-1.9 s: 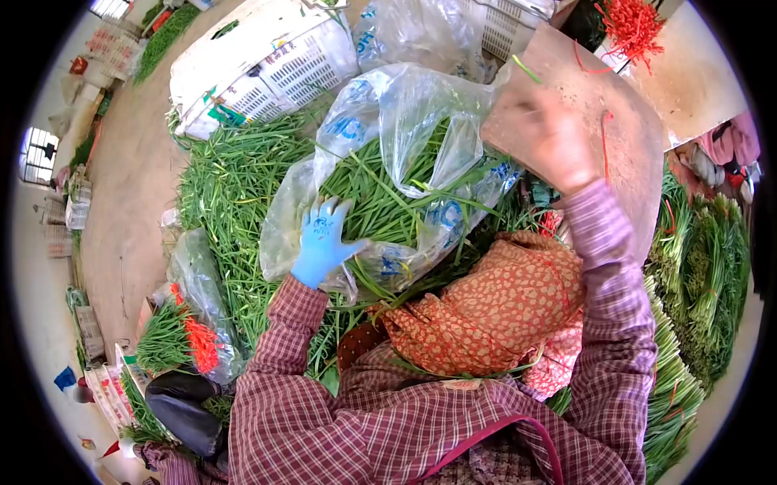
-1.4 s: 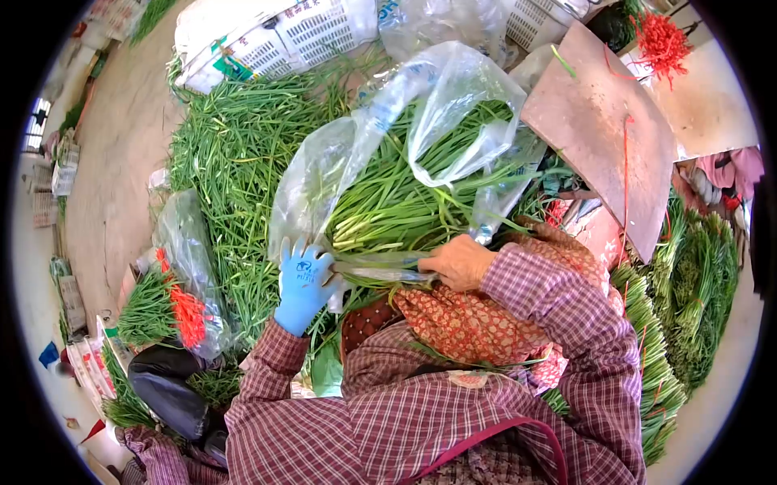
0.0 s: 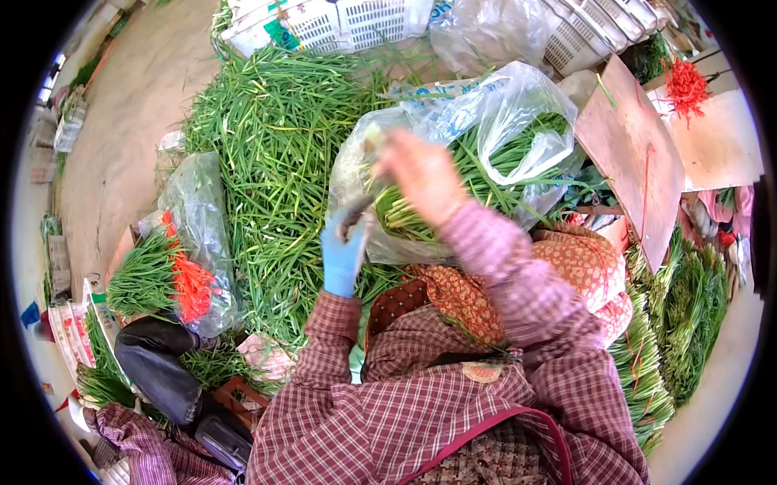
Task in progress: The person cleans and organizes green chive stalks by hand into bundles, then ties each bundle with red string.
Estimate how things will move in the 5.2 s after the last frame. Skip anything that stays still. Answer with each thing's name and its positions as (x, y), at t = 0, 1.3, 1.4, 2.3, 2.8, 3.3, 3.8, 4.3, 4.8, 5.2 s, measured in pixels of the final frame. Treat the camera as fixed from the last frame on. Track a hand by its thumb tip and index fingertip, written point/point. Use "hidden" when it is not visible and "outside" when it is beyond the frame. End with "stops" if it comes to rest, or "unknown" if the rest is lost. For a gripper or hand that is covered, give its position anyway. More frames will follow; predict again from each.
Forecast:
clear plastic bag of chives: (455, 164) (457, 163) (456, 164) (478, 160) stops
bunch of green chives: (455, 196) (453, 198) (452, 197) (477, 213) (482, 206) (476, 187) (563, 140) (660, 139) (582, 239) (569, 208)
left hand: (373, 216)/(365, 195) (368, 188)/(341, 161) (363, 184)/(341, 163) (405, 214)/(402, 191) (434, 219)/(435, 207) (424, 163)/(417, 152) (497, 215)/(491, 149) (391, 117)/(383, 92) (558, 245)/(550, 231) (569, 263)/(563, 235)
right hand: (382, 153)/(377, 137) (412, 232)/(388, 205) (412, 235)/(391, 205) (452, 255)/(433, 232) (463, 250)/(441, 218) (463, 205)/(456, 159) (562, 142)/(577, 106) unknown

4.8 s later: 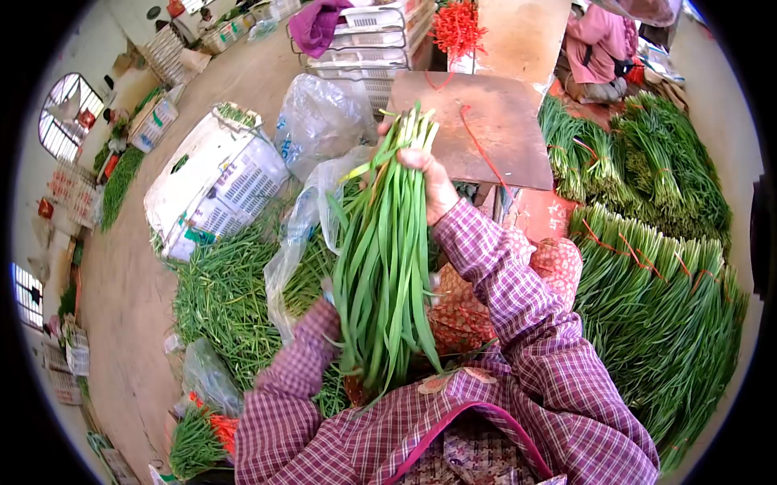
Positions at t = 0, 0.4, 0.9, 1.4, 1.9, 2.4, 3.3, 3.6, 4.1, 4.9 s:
bunch of green chives: (386, 249) (372, 234) (358, 229) (355, 240) (350, 248) (360, 253) (353, 255) stops
left hand: (374, 267)/(398, 255) (376, 273)/(377, 257) (374, 281)/(376, 265) (361, 292)/(362, 274) (353, 301)/(358, 286) (362, 309)/(371, 285) (353, 307)/(360, 289) stops
right hand: (401, 153)/(377, 130) (404, 171)/(387, 166) (370, 210)/(386, 168) (398, 166)/(396, 166) (413, 192)/(416, 171) (392, 208)/(389, 189) (386, 212)/(408, 206) (391, 209)/(401, 209) (389, 207)/(400, 203) (390, 207)/(400, 201)

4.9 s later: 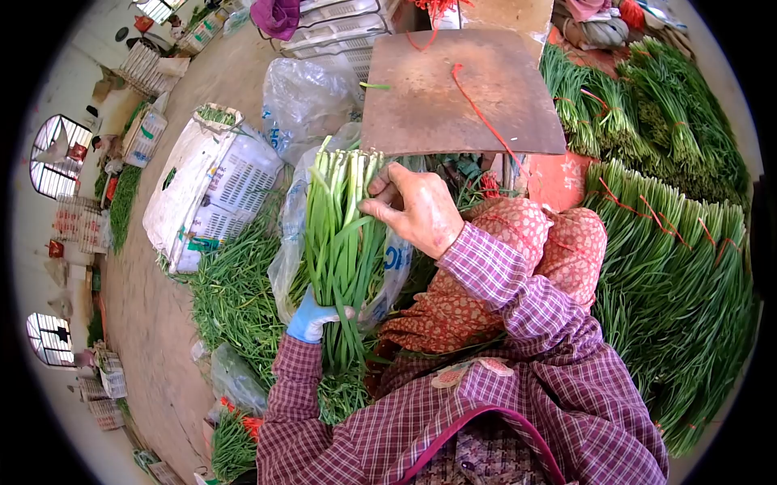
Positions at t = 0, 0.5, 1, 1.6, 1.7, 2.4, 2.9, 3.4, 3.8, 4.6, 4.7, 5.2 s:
bunch of green chives: (341, 252) (338, 252) (341, 249) (335, 256) (336, 255) (369, 249) (355, 248) (327, 246) (328, 251) (313, 249) (312, 248) (311, 242)
left hand: (352, 312)/(355, 288) (347, 315)/(352, 289) (352, 318)/(357, 288) (338, 321)/(349, 299) (339, 320)/(351, 299) (356, 304)/(345, 264) (342, 282)/(329, 236) (300, 281)/(306, 229) (293, 277)/(315, 226) (279, 282)/(294, 230) (281, 280)/(291, 228) (283, 276)/(279, 219)
right hand: (373, 205)/(384, 194) (387, 188)/(397, 175) (374, 204)/(384, 185) (451, 155)/(446, 161) (429, 192)/(436, 171) (466, 130)/(454, 148) (403, 199)/(415, 187) (398, 188)/(413, 176) (404, 199)/(413, 188) (398, 187)/(402, 177) (376, 202)/(380, 192) (374, 216)/(378, 201)

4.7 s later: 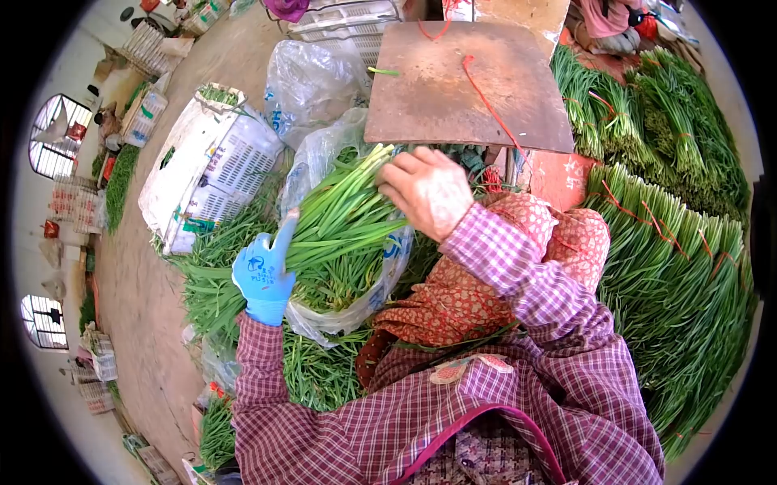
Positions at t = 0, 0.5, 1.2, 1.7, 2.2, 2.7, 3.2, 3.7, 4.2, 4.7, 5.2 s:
bunch of green chives: (313, 233) (312, 226) (320, 226) (302, 232) (306, 234) (312, 241) (331, 249) (329, 247) (327, 249) (331, 241) (312, 221)
left hand: (278, 265)/(293, 211) (281, 260)/(280, 201) (286, 254)/(289, 204) (277, 260)/(266, 217) (271, 266)/(269, 220) (283, 260)/(279, 221) (280, 251)/(319, 222) (283, 258)/(324, 225) (285, 247)/(328, 219) (298, 244)/(335, 202) (309, 265)/(296, 228)
right hand: (384, 188)/(388, 178) (381, 202)/(385, 187) (383, 199)/(397, 204) (442, 180)/(455, 167) (452, 175)/(459, 170) (431, 191)/(439, 186) (388, 208)/(406, 197) (392, 200)/(412, 189) (363, 206)/(373, 201) (341, 195)/(356, 189) (464, 153)/(470, 158)

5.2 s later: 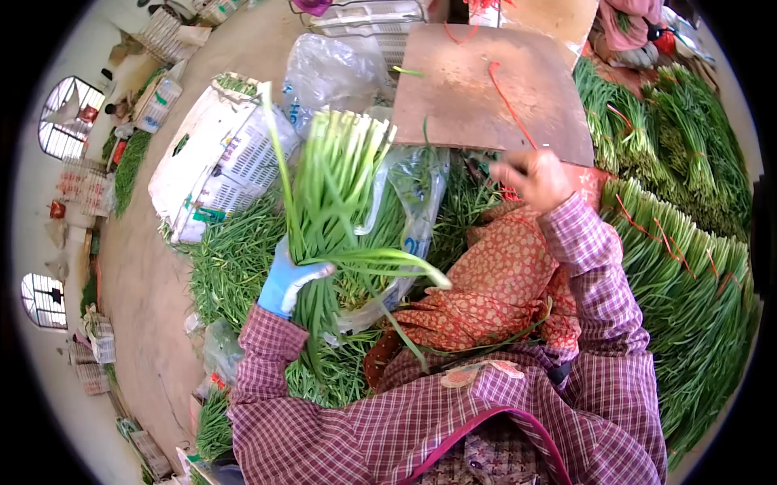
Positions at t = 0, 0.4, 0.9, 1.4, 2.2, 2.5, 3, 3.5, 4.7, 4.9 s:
bunch of green chives: (330, 218) (338, 221) (453, 214) (467, 225) (454, 252) (450, 250) (442, 246) (417, 230) (387, 248) (298, 175)
left hand: (326, 263)/(313, 224) (344, 272)/(354, 255) (481, 257)/(499, 250) (388, 276)/(404, 229) (415, 182)/(416, 156) (404, 178)/(405, 155) (287, 156)/(304, 151) (269, 101)/(310, 79) (298, 132)/(329, 112) (140, 110)/(152, 84)
right hand: (490, 159)/(494, 165) (435, 185)/(431, 165) (473, 144)/(420, 163) (492, 180)/(438, 179) (412, 165)/(413, 147) (423, 150)/(417, 141) (539, 83)/(521, 88) (419, 35)/(413, 30) (378, 177)/(375, 66) (412, 207)/(397, 147)

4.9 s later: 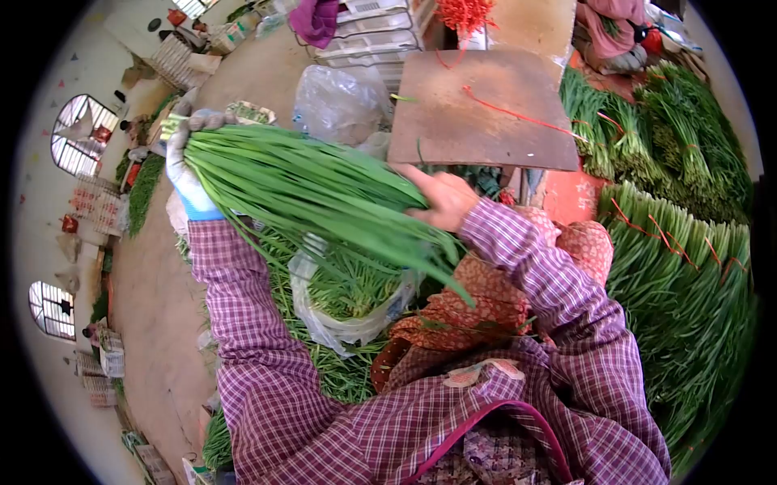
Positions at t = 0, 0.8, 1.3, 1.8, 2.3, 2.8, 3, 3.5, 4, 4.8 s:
bunch of green chives: (310, 188) (283, 189) (244, 166) (358, 165) (448, 235) (451, 252) (452, 254) (451, 259) (448, 258) (390, 233)
left hand: (179, 128)/(188, 108) (198, 130)/(200, 99) (326, 124)/(322, 102) (494, 168)/(491, 165) (560, 295)/(569, 283) (569, 324)/(577, 306) (559, 314)/(564, 300) (551, 325)/(553, 313) (550, 325)/(551, 319) (386, 224)/(367, 206)
right hand: (408, 216)/(393, 164) (312, 170)/(317, 160) (451, 161)/(458, 143) (407, 212)/(402, 165) (468, 234)/(461, 224) (483, 265)/(487, 259) (465, 212)/(471, 206) (459, 205)/(460, 200) (451, 204)/(456, 197) (552, 69)/(540, 72)

